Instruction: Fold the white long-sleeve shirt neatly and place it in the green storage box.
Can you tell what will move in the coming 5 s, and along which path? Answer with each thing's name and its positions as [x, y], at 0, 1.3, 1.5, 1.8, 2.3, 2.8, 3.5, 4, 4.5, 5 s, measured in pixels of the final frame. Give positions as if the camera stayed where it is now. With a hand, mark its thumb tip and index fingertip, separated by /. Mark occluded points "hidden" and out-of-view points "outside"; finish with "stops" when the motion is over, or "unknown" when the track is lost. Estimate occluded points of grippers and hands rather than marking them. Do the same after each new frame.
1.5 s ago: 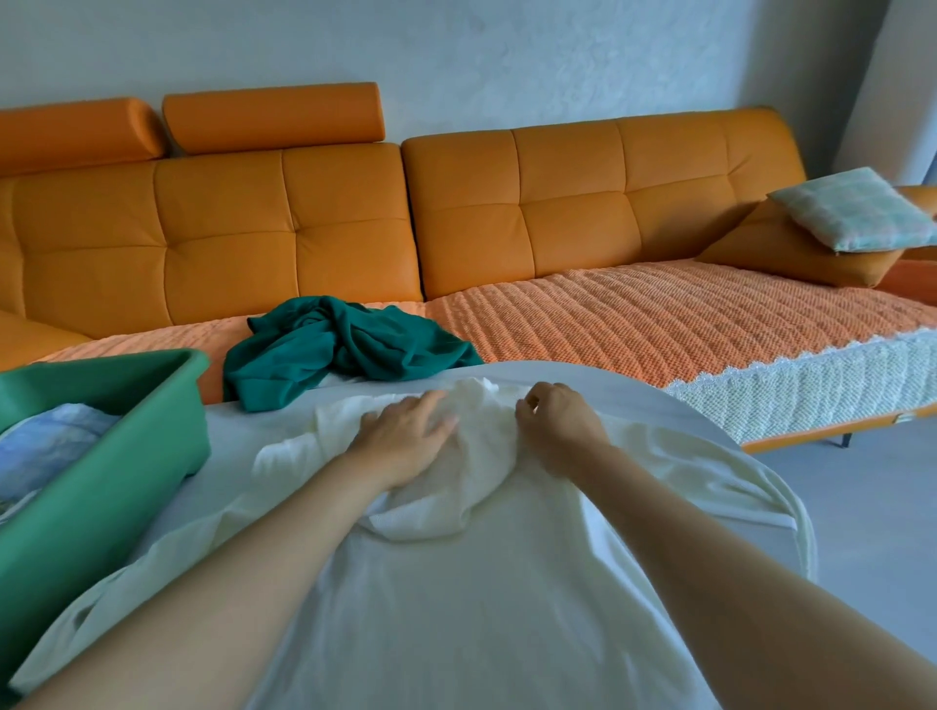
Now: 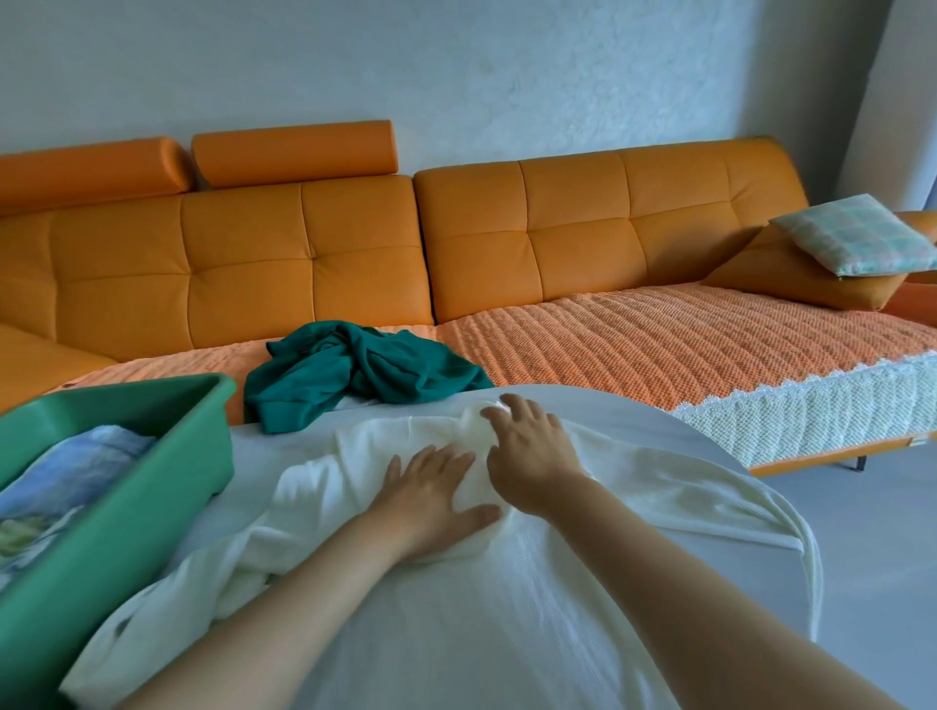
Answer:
white long-sleeve shirt: [476, 578] [419, 589] [402, 604] [384, 613] [421, 611] [443, 600] [451, 600] [456, 611] [463, 601] [453, 596]
left hand: [496, 506]/[470, 448] [241, 506]/[260, 477] [198, 464]/[222, 426] [223, 513]/[246, 459] [344, 430]/[353, 393] [356, 482]/[364, 465] [387, 506]/[399, 481] [387, 555]/[397, 540] [395, 524]/[416, 497] [336, 517]/[338, 534]
right hand: [494, 442]/[487, 404] [380, 516]/[349, 472] [377, 542]/[337, 489] [375, 540]/[337, 498] [370, 440]/[388, 455] [463, 477]/[462, 421] [468, 445]/[442, 430] [462, 529]/[441, 519] [503, 467]/[524, 475] [483, 469]/[483, 470]

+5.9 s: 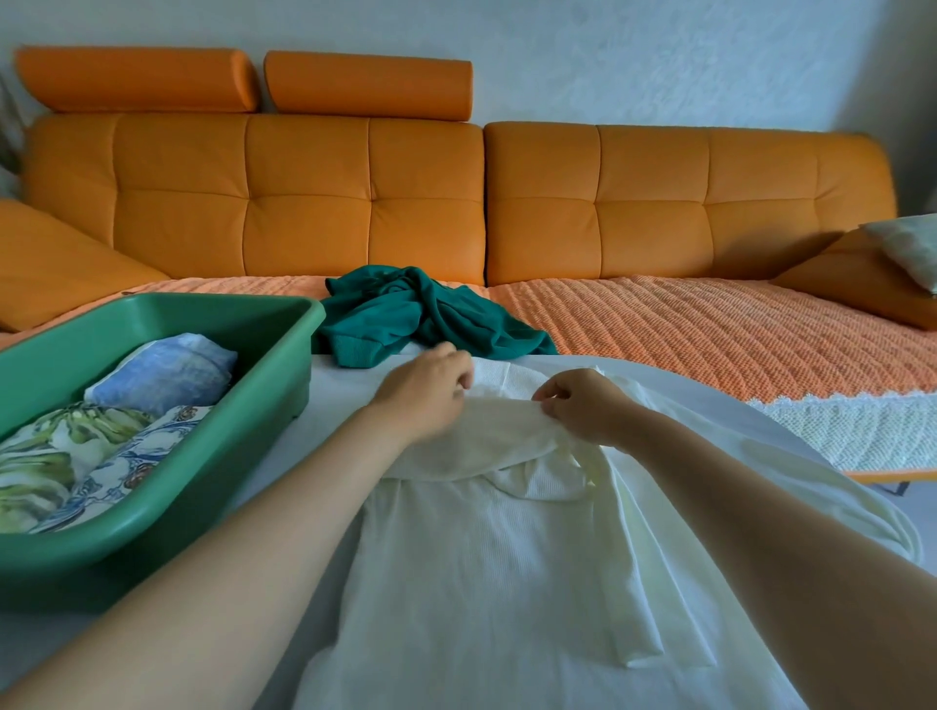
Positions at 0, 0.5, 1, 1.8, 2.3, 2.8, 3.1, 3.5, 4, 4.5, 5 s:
white long-sleeve shirt: [527, 527] [535, 542] [552, 540] [579, 542] [579, 548] [556, 548] [533, 539] [548, 539] [552, 536] [482, 521] [485, 510]
left hand: [456, 386]/[463, 384] [510, 473]/[529, 423] [505, 471]/[553, 440] [629, 458]/[592, 440] [659, 501]/[628, 436] [558, 383]/[555, 389] [552, 432]/[538, 390] [556, 410]/[586, 372] [524, 427]/[519, 406] [443, 434]/[425, 399] [499, 411]/[520, 380]
right hand: [549, 399]/[533, 404] [605, 466]/[624, 471] [638, 386]/[634, 405] [680, 421]/[665, 389] [736, 422]/[741, 445] [580, 371]/[583, 395] [560, 424]/[543, 409] [618, 399]/[620, 427] [593, 440]/[595, 401] [496, 435]/[512, 396] [613, 408]/[586, 381]

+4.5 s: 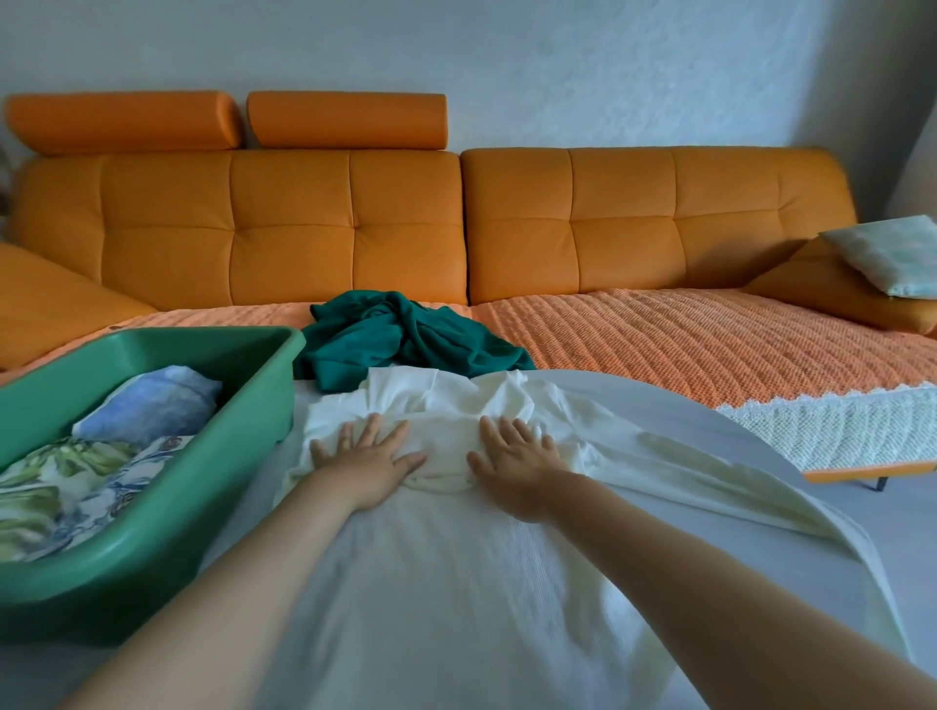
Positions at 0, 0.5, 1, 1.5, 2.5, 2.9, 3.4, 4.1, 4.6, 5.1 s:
white long-sleeve shirt: [461, 534] [462, 523] [478, 510] [480, 522] [437, 525] [454, 524] [455, 524] [457, 517] [456, 519] [448, 529]
left hand: [421, 451]/[404, 419] [471, 427]/[492, 397] [637, 485]/[628, 454] [593, 417]/[595, 430] [404, 403]/[414, 399] [391, 397]/[423, 402] [367, 403]/[371, 417] [469, 449]/[485, 433] [399, 451]/[418, 427] [356, 467]/[334, 457]
right hand: [471, 451]/[486, 412] [579, 419]/[556, 395] [752, 463]/[748, 467] [635, 391]/[631, 413] [517, 452]/[491, 434] [535, 448]/[508, 430] [522, 459]/[494, 429] [526, 394]/[523, 401] [493, 397]/[472, 372] [492, 465]/[446, 417]

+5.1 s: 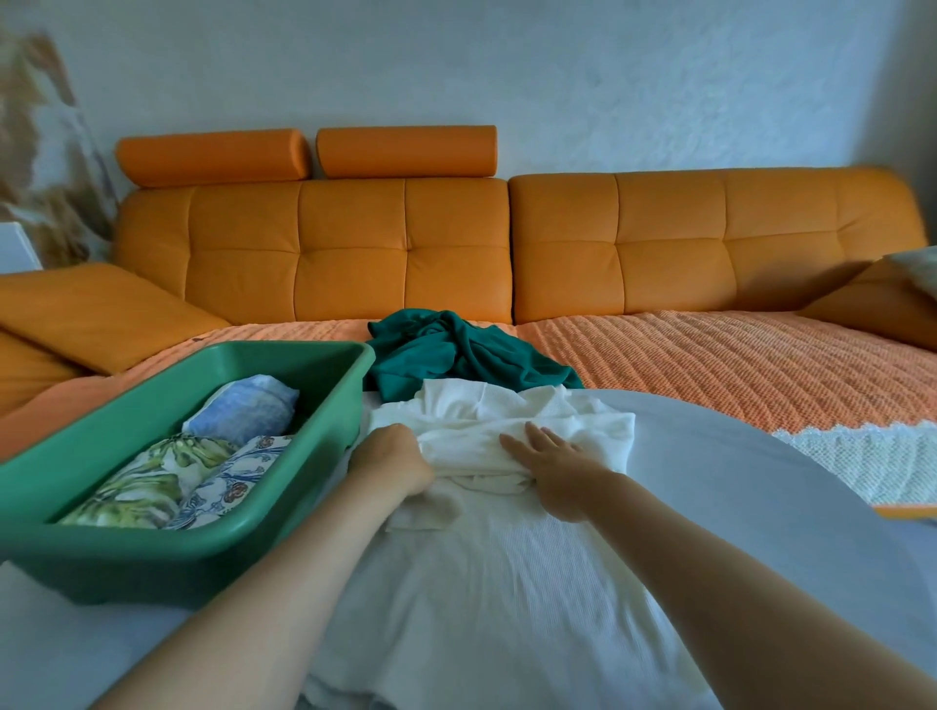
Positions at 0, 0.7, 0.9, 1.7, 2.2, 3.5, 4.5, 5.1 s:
white long-sleeve shirt: [505, 534] [496, 535] [503, 535] [549, 534] [555, 531] [559, 526] [520, 543] [520, 541]
left hand: [422, 472]/[403, 461] [396, 432]/[427, 428] [429, 490]/[442, 452] [390, 422]/[428, 418] [384, 456]/[386, 443] [461, 424]/[477, 414] [391, 467]/[369, 439] [419, 430]/[436, 406]
right hand: [547, 477]/[503, 429] [505, 491]/[463, 440] [524, 485]/[479, 453] [503, 463]/[473, 441] [451, 481]/[441, 455] [506, 435]/[513, 399] [460, 477]/[447, 447] [454, 483]/[457, 436]

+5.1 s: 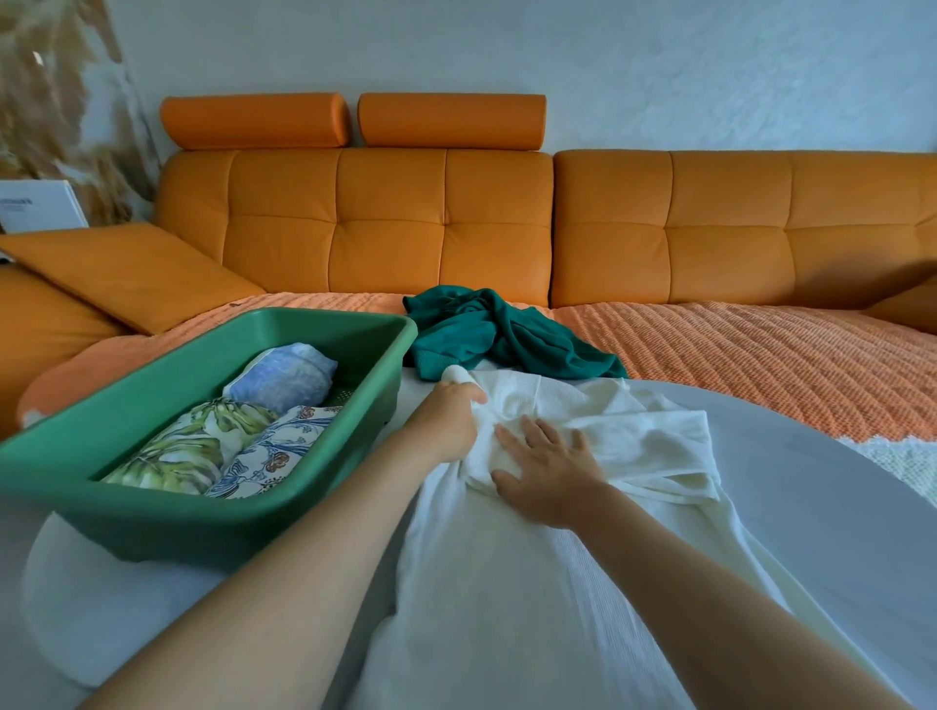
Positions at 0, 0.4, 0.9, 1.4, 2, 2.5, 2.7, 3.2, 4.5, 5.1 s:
white long-sleeve shirt: [564, 534] [588, 518] [596, 512] [604, 519] [623, 534] [639, 543] [637, 539] [585, 517] [575, 517] [595, 526]
left hand: [462, 411]/[480, 388] [580, 410]/[578, 402] [510, 398]/[534, 404] [608, 479]/[600, 414] [627, 483]/[604, 434] [644, 512]/[627, 437] [634, 503]/[594, 421] [577, 442]/[551, 395] [517, 458]/[493, 470] [560, 547]/[559, 539]
right hand: [496, 468]/[500, 420] [613, 390]/[598, 374] [591, 394]/[590, 349] [634, 425]/[611, 375] [604, 394]/[613, 414] [658, 411]/[652, 385] [634, 406]/[619, 373] [578, 450]/[567, 404] [564, 509]/[534, 494] [633, 544]/[622, 445]

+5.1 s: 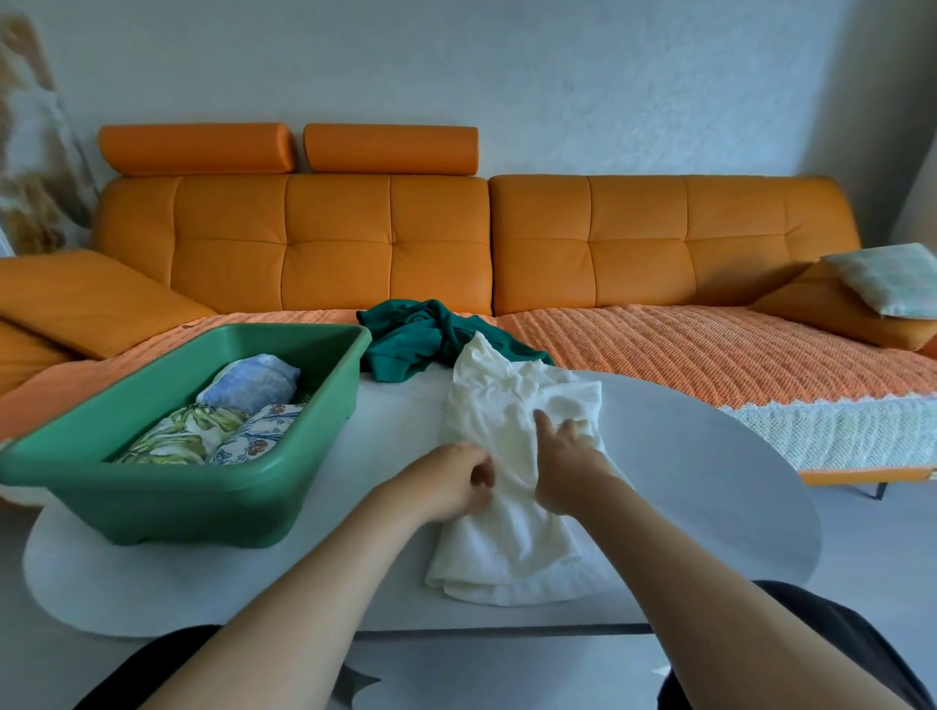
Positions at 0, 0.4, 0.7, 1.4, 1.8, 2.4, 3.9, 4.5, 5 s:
white long-sleeve shirt: [520, 476] [524, 477] [521, 474] [517, 479] [509, 542] [508, 518] [512, 523] [501, 495] [488, 491]
left hand: [493, 492]/[492, 486] [457, 506]/[439, 510] [416, 509]/[417, 521] [480, 542]/[474, 471] [465, 531]/[451, 534] [480, 441]/[486, 399] [491, 474]/[503, 434] [484, 408]/[469, 371] [458, 418]/[462, 396]
right hand: [550, 488]/[540, 414] [513, 505]/[480, 447] [499, 495]/[475, 441] [468, 499]/[480, 449] [476, 458]/[461, 464] [492, 451]/[490, 433] [549, 458]/[537, 434] [520, 401]/[496, 363] [459, 422]/[463, 385]

